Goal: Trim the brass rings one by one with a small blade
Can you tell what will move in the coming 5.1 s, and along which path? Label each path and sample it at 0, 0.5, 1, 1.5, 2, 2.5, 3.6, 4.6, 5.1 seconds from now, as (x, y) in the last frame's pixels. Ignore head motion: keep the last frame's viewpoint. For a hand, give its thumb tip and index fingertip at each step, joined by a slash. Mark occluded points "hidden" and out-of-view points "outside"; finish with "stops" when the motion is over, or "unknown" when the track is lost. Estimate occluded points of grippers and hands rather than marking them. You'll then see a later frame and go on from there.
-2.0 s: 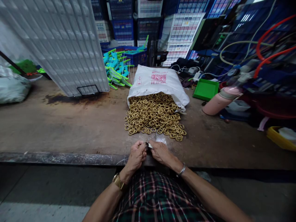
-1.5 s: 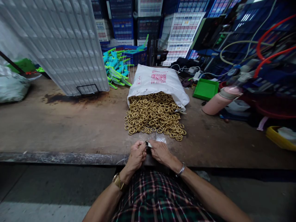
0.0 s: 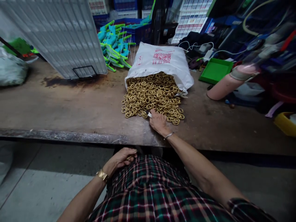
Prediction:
small blade with white handle: (150, 115) (154, 121) (157, 127) (153, 133) (153, 129) (153, 129) (149, 123) (151, 127) (152, 124)
brass ring: hidden (150, 120) (150, 125) (146, 132) (147, 134) (146, 133) (148, 134) hidden hidden
right hand: (152, 117)/(151, 114) (154, 122)/(151, 119) (153, 126)/(151, 125) (147, 133)/(147, 135) (147, 130)/(148, 135) (149, 128)/(148, 133) (151, 126)/(148, 124) (146, 126)/(145, 128) (146, 124)/(147, 131)

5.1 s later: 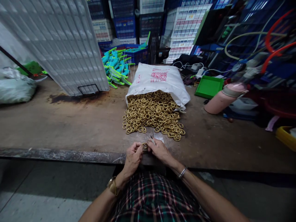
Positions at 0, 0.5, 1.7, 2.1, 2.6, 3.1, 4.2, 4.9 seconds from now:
small blade with white handle: (153, 141) (151, 142) (148, 132) (145, 128) (150, 129) (152, 137) stops
brass ring: hidden hidden hidden hidden (147, 131) (147, 138) (147, 141) (146, 140)
left hand: (144, 145)/(144, 149) (146, 147)/(146, 152) (142, 147)/(144, 153) (143, 148)/(143, 146) (140, 146)/(139, 147) (147, 137)/(146, 138) (145, 137)/(145, 140) (146, 140)/(146, 143)
right hand: (147, 141)/(148, 148) (145, 144)/(145, 147) (148, 134)/(147, 133) (146, 130)/(146, 128) (151, 130)/(149, 129) (153, 139)/(149, 136) (150, 138)/(147, 140) (147, 136)/(147, 140)

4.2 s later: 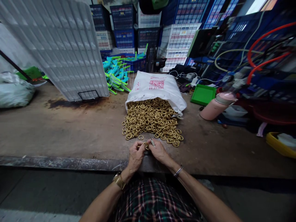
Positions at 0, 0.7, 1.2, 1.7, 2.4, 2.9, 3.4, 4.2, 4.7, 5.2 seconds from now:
small blade with white handle: (152, 143) (151, 143) (148, 148) (148, 143) (151, 145) (151, 144) (152, 142) (148, 149) (145, 147) (142, 137)
brass ring: (147, 147) (146, 146) (144, 148) (145, 148) (144, 148) (144, 149) (146, 151) (144, 151) (143, 154) hidden
left hand: (146, 143)/(145, 146) (146, 146)/(146, 149) (143, 145)/(144, 150) (145, 148)/(144, 153) (142, 145)/(143, 149) (144, 146)/(143, 146) (147, 148)/(145, 150) (144, 147)/(144, 150) (143, 149)/(143, 153) (138, 149)/(140, 152)
right hand: (149, 144)/(147, 146) (147, 142)/(147, 146) (151, 151)/(148, 149) (151, 147)/(149, 146) (146, 144)/(145, 149) (145, 144)/(146, 150) (146, 144)/(147, 148) (149, 151)/(146, 151) (149, 149)/(147, 148) (142, 138)/(142, 135)

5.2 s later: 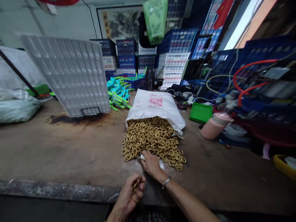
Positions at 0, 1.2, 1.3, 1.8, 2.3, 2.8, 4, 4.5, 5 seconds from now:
small blade with white handle: (142, 157) (152, 170) (152, 168) (153, 168) (152, 175) (148, 176) (157, 154) (162, 166) (164, 171)
brass ring: hidden (144, 171) (145, 171) (147, 171) (147, 175) (145, 177) hidden hidden hidden
left hand: (138, 173)/(140, 177) (144, 168)/(143, 175) (146, 170)/(145, 177) (149, 172)/(147, 177) (146, 174)/(145, 178) (147, 176)/(145, 183) (150, 204)/(146, 208) unknown
right hand: (142, 160)/(142, 156) (146, 168)/(147, 172) (146, 167)/(148, 173) (148, 168)/(150, 174) (151, 176)/(150, 180) (153, 178)/(148, 175) (154, 155)/(153, 154) (157, 167)/(156, 168) (157, 171)/(157, 172)

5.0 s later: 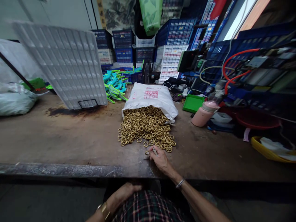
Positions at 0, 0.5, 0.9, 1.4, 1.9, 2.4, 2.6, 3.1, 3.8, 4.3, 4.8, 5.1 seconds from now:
small blade with white handle: (155, 152) (154, 155) (151, 155) (150, 155) (147, 161) (144, 156) (146, 147) (145, 147) (147, 150) (147, 151) (143, 159) (142, 154)
brass ring: (148, 153) (145, 157) (145, 159) (145, 160) (144, 161) (149, 165) (141, 163) (134, 167) hidden hidden hidden hidden
brass ring: (146, 144) (146, 144) (146, 144) (146, 144) (146, 144) (146, 144) (145, 146) (144, 150) (142, 158) (141, 158) stops
left hand: (143, 186)/(145, 192) (142, 157)/(143, 157) (146, 158)/(145, 161) (145, 160)/(145, 164) (144, 159)/(144, 163) (146, 163)/(147, 169) (141, 160)/(143, 165) (136, 157)/(136, 161) (141, 156)/(141, 159) (140, 156)/(140, 161) (139, 155)/(139, 161) (140, 158)/(139, 165)
right hand: (149, 152)/(149, 153) (147, 156)/(147, 157) (146, 156)/(146, 158) (145, 155)/(145, 160) (149, 164)/(147, 167) (148, 159)/(145, 158) (148, 150)/(146, 147) (149, 149)/(146, 147) (141, 152)/(144, 158) (142, 152)/(144, 158) (146, 163)/(141, 163) (145, 157)/(143, 157)

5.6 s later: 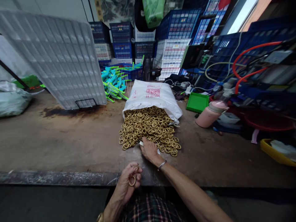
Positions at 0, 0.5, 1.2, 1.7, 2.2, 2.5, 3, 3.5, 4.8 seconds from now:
small blade with white handle: (141, 144) (146, 151) (147, 157) (148, 160) (144, 166) (143, 159) (124, 150) (140, 152) (146, 153)
brass ring: (142, 150) (141, 156) (141, 165) (142, 166) (139, 167) (139, 167) hidden hidden hidden
brass ring: hidden hidden hidden hidden hidden hidden hidden (136, 154) (140, 160)
left hand: (136, 166)/(137, 167) (136, 162)/(136, 165) (142, 165)/(142, 170) (141, 165)/(142, 171) (140, 164)/(140, 171) (140, 167)/(141, 174) (127, 168)/(128, 172) (130, 160)/(129, 164) (140, 159)/(140, 162)
right hand: (142, 144)/(143, 142) (144, 153)/(144, 155) (141, 160)/(145, 166) (145, 162)/(144, 167) (147, 171)/(142, 171) (146, 163)/(143, 162) (128, 151)/(124, 146) (140, 154)/(137, 153) (141, 155)/(143, 162)

